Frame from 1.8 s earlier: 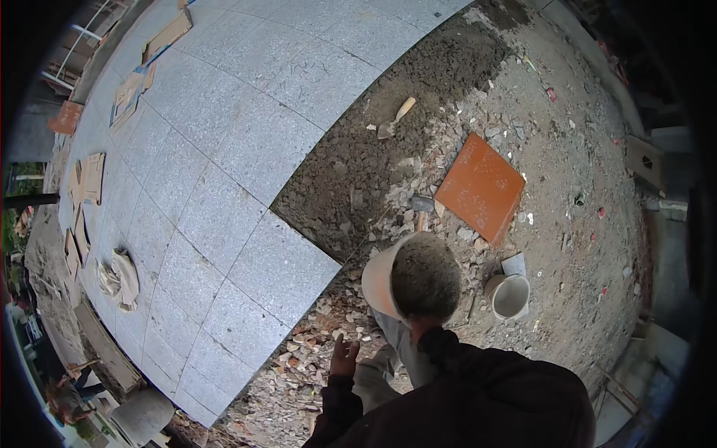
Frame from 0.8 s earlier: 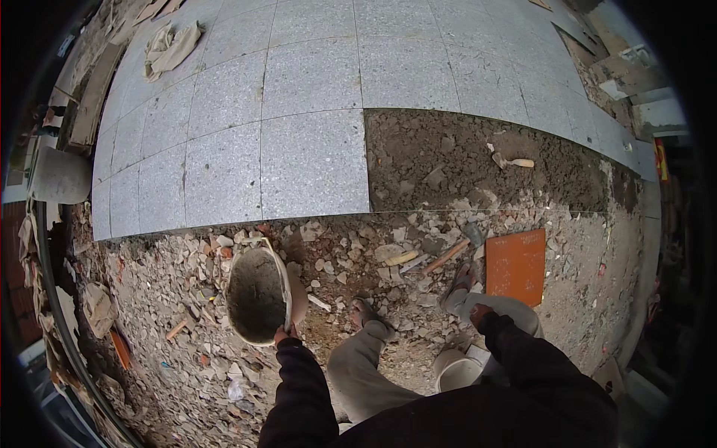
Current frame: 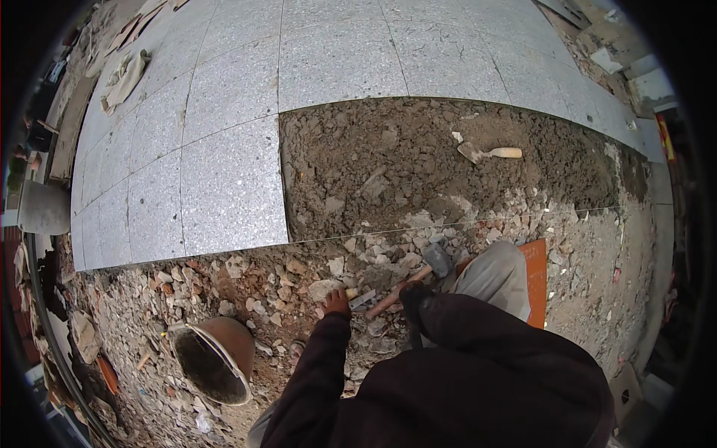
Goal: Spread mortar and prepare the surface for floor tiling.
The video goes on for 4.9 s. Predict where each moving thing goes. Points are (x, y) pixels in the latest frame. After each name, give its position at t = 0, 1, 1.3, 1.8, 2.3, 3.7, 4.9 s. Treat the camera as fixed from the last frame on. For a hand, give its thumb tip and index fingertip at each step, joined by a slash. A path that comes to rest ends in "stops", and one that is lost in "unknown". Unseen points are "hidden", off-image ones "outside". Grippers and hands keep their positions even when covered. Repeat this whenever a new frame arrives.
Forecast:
wide-bladed trowel with wooden handle: (332, 291) (370, 230) (437, 214) (435, 222) (461, 177) (465, 186) (454, 189)
small trowel with wooden handle: (490, 153) (490, 153) (490, 153) (485, 158) (537, 160) (496, 191) (504, 244)
rubber mallet: (421, 272) (534, 298) hidden hidden hidden (531, 293) (531, 293)
left hand: (344, 304)/(339, 288) (325, 299)/(311, 270) (398, 273)/(384, 243) (412, 286)/(400, 269) (450, 214)/(445, 201) (441, 212)/(443, 198) (425, 207)/(431, 187)
right hand: (401, 279)/(407, 286) (508, 308)/(515, 305) (537, 245)/(536, 243) (503, 164)/(501, 154) (522, 181)/(536, 169) (477, 232)/(494, 211) (502, 260)/(494, 260)

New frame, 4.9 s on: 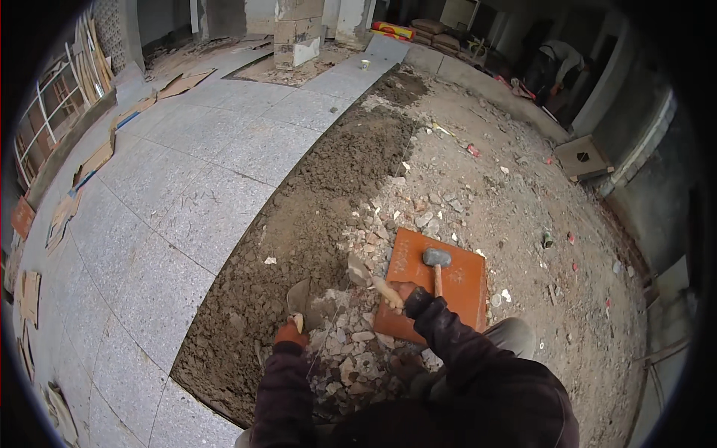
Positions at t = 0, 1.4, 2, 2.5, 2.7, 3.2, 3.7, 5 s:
wide-bladed trowel with wooden handle: (300, 305) (282, 348) (272, 382) (289, 390) (284, 397) (310, 346) (259, 414) (272, 306)
small trowel with wooden handle: (373, 280) (423, 191) stops
left hand: (303, 336)/(290, 319) (328, 375)/(323, 358) (301, 403)/(289, 383) (330, 394)/(316, 372) (343, 404)/(330, 383) (334, 401)/(326, 377) (324, 404)/(317, 379) (310, 411)/(318, 385)
right hand: (385, 289)/(384, 293) (318, 369)/(303, 354) (287, 390)/(294, 380) (309, 379)/(307, 370) (301, 387)/(299, 379) (327, 335)/(322, 326) (264, 412)/(269, 415) (277, 334)/(282, 314)

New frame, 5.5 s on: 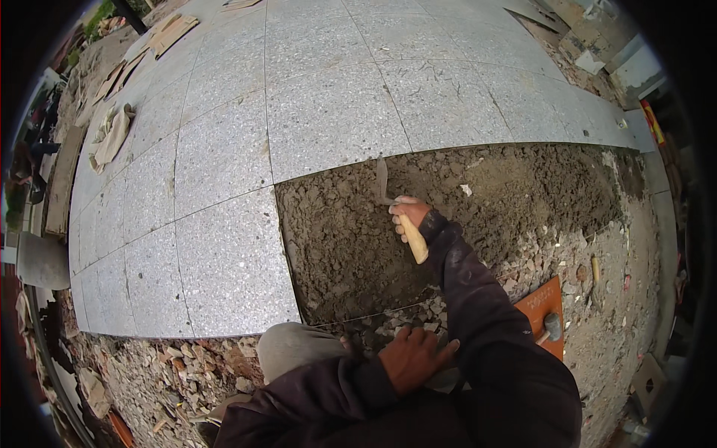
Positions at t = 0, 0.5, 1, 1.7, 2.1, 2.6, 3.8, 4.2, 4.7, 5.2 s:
wide-bladed trowel with wooden handle: (391, 202) (444, 204) (362, 209) (350, 212) (315, 272) (338, 317) (340, 288) (425, 260) (416, 229) (452, 216)
left hand: (429, 358)/(454, 340) (416, 354)/(444, 340) (421, 355)/(441, 335) (439, 372)/(453, 351) (430, 377)/(429, 368) (441, 407)/(448, 399) (430, 392)/(453, 383) (432, 382)/(453, 372) (418, 373)/(443, 360) (418, 372)/(442, 361)
right hand: (394, 208)/(391, 205) (442, 210)/(438, 210) (369, 235)/(374, 228) (380, 225)/(372, 218) (343, 287)/(344, 282) (362, 328)/(361, 317) (351, 307)/(349, 294) (433, 278)/(432, 264) (420, 243)/(422, 233) (446, 226)/(444, 226)

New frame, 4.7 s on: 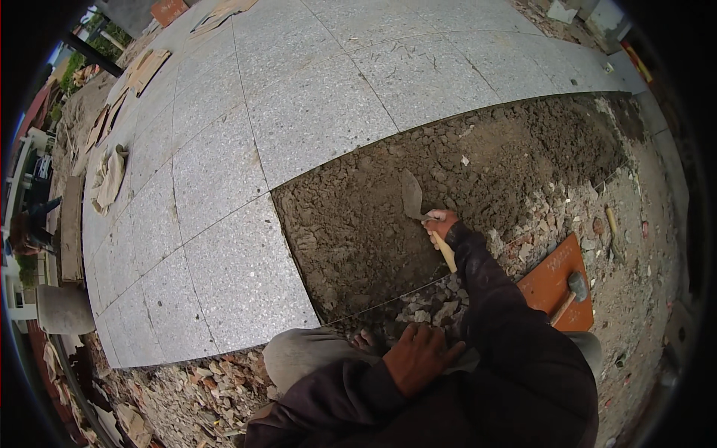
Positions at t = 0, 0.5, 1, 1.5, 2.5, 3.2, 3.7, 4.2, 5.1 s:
wide-bladed trowel with wooden handle: (419, 209) (453, 190) (462, 192) (470, 150) (495, 189) (360, 251) (400, 187) (388, 159) (338, 253)
left hand: (437, 357)/(462, 340) (437, 356)/(460, 341) (448, 348)/(470, 334) (442, 359)/(455, 338) (445, 364)/(466, 347) (462, 365)/(478, 351) (464, 359)/(472, 344) (434, 311)/(445, 296) (465, 334)/(469, 314)
right hand: (425, 222)/(426, 212) (449, 200)/(447, 201) (492, 219)/(476, 202) (469, 175)/(467, 163) (508, 206)/(509, 199) (388, 266)/(378, 254) (430, 207)/(421, 193) (413, 162)/(415, 156) (362, 277)/(364, 272)

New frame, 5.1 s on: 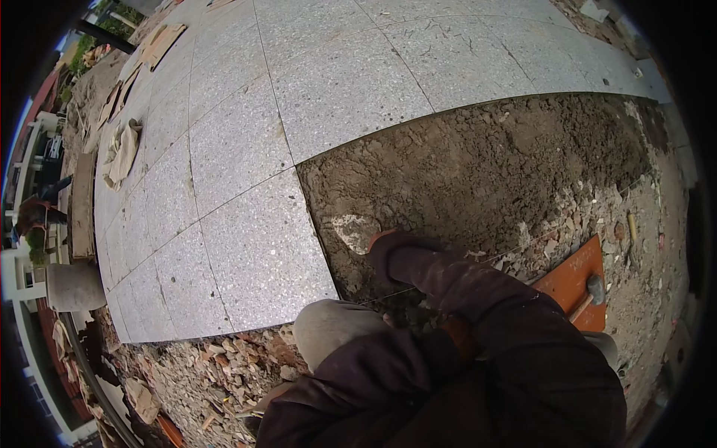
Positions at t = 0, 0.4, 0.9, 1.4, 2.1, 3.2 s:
wide-bladed trowel with wooden handle: (358, 234) (407, 269) (498, 218) (485, 237) (472, 245) (445, 267)
left hand: (489, 328)/(495, 308) (479, 359)/(491, 347) (468, 349)/(486, 339) (461, 353)/(477, 343) (470, 351)/(482, 340) (469, 362)/(481, 350)
right hand: (383, 260)/(385, 255) (433, 283)/(432, 274) (506, 245)/(507, 226) (494, 261)/(494, 246) (479, 263)/(482, 251) (474, 280)/(469, 272)

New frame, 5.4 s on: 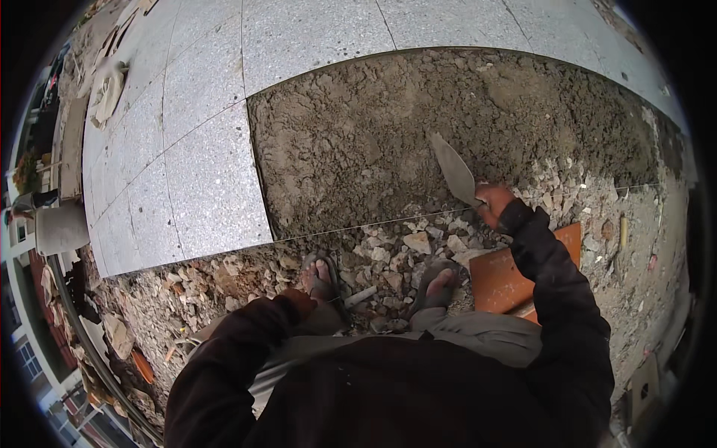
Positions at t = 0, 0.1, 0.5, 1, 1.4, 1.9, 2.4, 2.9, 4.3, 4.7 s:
wide-bladed trowel with wooden handle: (458, 177) (456, 177) (456, 184) (444, 156) (476, 170) (497, 155) (451, 179) (478, 222) (484, 311) (514, 272)
left hand: (305, 306)/(306, 299) (282, 326)/(286, 319) (203, 380)/(212, 365) outside (174, 324)/(157, 309) (246, 256)/(246, 226) (260, 255)/(267, 219) (252, 226)/(256, 198) (317, 242)/(340, 218) (319, 285)/(332, 286)
right hand: (482, 208)/(473, 197) (481, 212)/(470, 199) (480, 217)/(465, 207) (469, 194)/(461, 187) (491, 196)/(484, 177) (495, 195)/(498, 178) (471, 223)/(474, 205) (494, 250)/(495, 241) (487, 337)/(494, 336) (502, 304)/(518, 291)

